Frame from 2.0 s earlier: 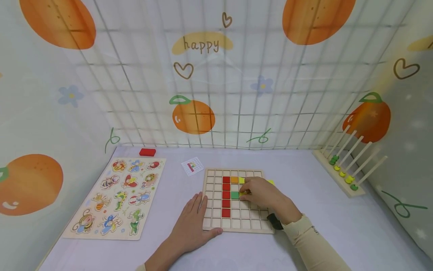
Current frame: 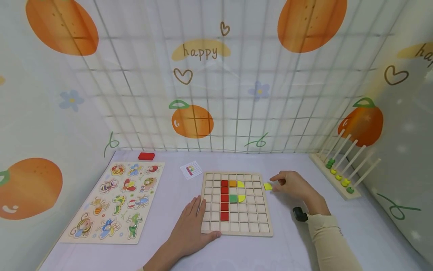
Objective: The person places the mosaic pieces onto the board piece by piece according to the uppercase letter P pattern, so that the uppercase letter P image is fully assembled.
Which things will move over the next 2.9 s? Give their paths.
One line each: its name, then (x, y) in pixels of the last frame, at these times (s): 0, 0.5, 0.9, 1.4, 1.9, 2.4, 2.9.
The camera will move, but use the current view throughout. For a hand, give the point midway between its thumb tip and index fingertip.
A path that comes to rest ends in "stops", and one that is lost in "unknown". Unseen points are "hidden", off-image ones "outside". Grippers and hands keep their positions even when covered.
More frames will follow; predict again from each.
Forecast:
yellow square mosaic piece: (268, 186) (268, 187) (268, 185) (258, 184) (247, 187) (243, 188) (241, 190)
right hand: (270, 185) (268, 188) (269, 186) (259, 186) (248, 189) (243, 190) (242, 190)

